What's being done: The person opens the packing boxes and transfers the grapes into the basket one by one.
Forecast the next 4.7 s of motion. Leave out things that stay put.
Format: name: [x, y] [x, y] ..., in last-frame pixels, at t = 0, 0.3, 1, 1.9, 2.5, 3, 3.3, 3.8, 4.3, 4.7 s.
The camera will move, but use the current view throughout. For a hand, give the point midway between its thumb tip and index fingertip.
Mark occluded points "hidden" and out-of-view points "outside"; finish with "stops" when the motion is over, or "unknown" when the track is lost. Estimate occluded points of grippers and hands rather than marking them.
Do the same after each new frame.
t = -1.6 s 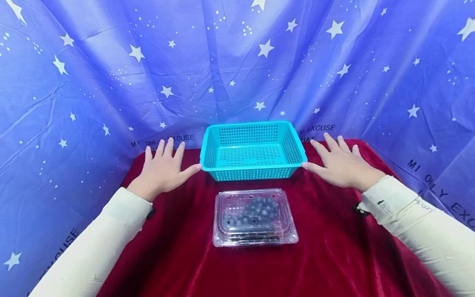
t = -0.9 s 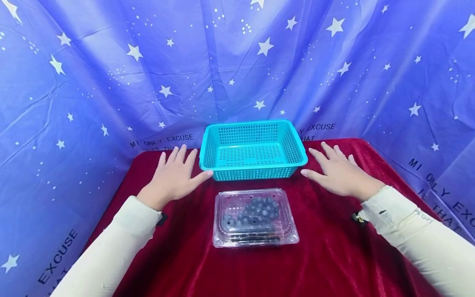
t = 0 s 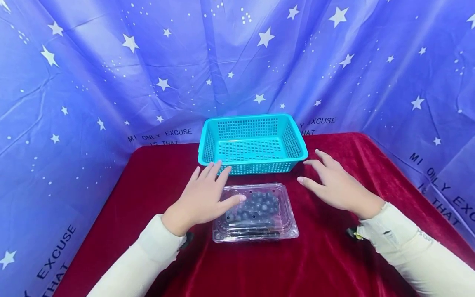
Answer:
clear plastic clamshell box: [255, 213] [255, 213] [255, 213] [253, 204] [254, 198] stops
left hand: [243, 182] [255, 195] [269, 222] [263, 212] [266, 206] [287, 209] [294, 211] [296, 217] stops
right hand: [309, 172] [309, 179] [306, 190] [302, 197] [305, 210] [305, 216] [303, 219] stops

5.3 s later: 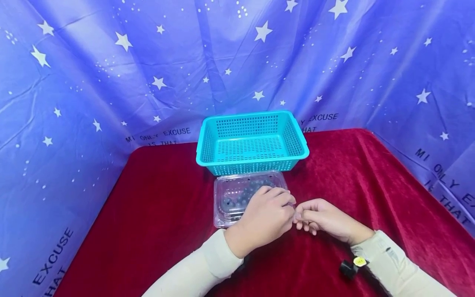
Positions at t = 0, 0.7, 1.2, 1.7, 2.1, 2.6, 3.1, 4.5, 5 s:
left hand: [298, 215] [284, 210] [272, 208] [256, 209] [247, 211] [236, 212] [223, 222] stops

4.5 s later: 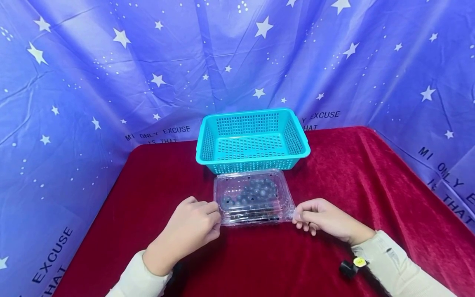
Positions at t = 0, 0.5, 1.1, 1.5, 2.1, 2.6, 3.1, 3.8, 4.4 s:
left hand: [219, 223] [220, 224] [220, 219] [221, 217] [221, 215] [219, 211] [217, 204] [214, 189] [211, 170]
right hand: [303, 221] [303, 221] [303, 221] [302, 221] [301, 222] [301, 222] [303, 220] [304, 208] [290, 201]

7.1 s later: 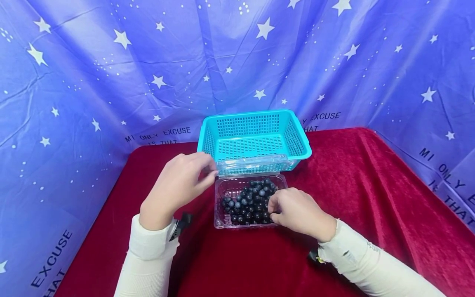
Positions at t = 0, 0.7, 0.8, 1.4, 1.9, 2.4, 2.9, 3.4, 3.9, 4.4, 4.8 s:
small bunch of glossy black grapes: [253, 217] [254, 218] [253, 217] [254, 217] [255, 215] [259, 212] [266, 206] [269, 203] [274, 199] [281, 194] [289, 186]
right hand: [278, 217] [280, 217] [281, 217] [280, 212] [279, 207] [280, 203] [283, 197] [287, 192] [292, 188] [299, 182] [306, 176]

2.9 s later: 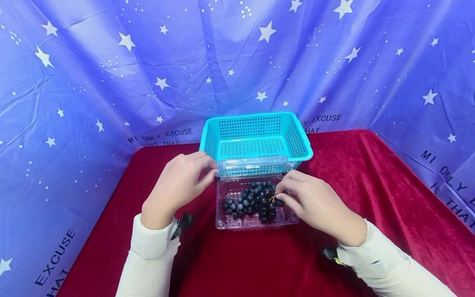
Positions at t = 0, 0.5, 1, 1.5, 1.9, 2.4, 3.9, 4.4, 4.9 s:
small bunch of glossy black grapes: [267, 207] [271, 203] [275, 200] [282, 194] [290, 187] [297, 183] [309, 161] [308, 150] [303, 141]
right hand: [284, 198] [288, 193] [293, 189] [300, 183] [307, 177] [316, 171] [330, 148] [326, 132] [320, 123]

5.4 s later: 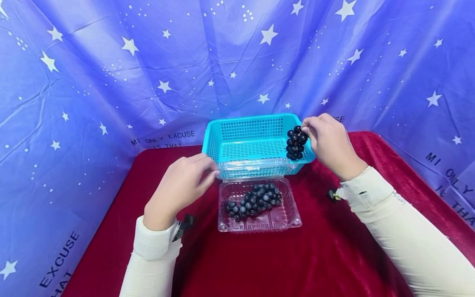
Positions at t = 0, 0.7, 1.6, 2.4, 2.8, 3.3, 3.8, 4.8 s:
small bunch of glossy black grapes: [297, 143] [291, 147] [285, 152] [285, 153] [286, 154] [284, 151] [275, 147] [275, 147]
right hand: [310, 127] [303, 137] [297, 147] [298, 153] [299, 154] [302, 154] [308, 152] [301, 174]

